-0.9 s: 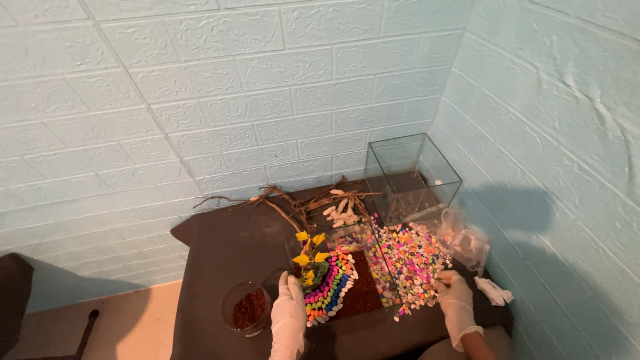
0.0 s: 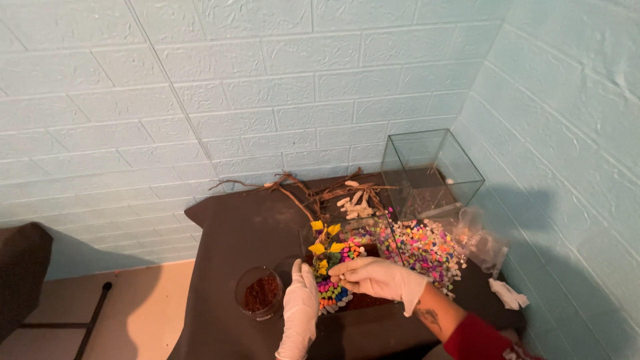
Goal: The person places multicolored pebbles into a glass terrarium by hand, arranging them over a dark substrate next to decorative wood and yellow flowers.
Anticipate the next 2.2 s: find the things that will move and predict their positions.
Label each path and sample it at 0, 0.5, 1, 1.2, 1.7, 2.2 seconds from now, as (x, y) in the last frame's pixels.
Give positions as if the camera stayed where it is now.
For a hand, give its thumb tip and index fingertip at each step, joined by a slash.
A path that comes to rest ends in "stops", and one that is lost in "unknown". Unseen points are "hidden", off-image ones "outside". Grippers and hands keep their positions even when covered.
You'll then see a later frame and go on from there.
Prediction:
left hand: (309, 322)/(315, 285) (314, 309)/(318, 282) (318, 317)/(324, 285) (320, 313)/(325, 283) (321, 315)/(325, 283) (306, 290)/(300, 279)
right hand: (346, 280)/(332, 272) (332, 309)/(332, 310) (331, 305)/(334, 305) (332, 307)/(336, 307) (334, 298)/(342, 300) (430, 275)/(425, 271)

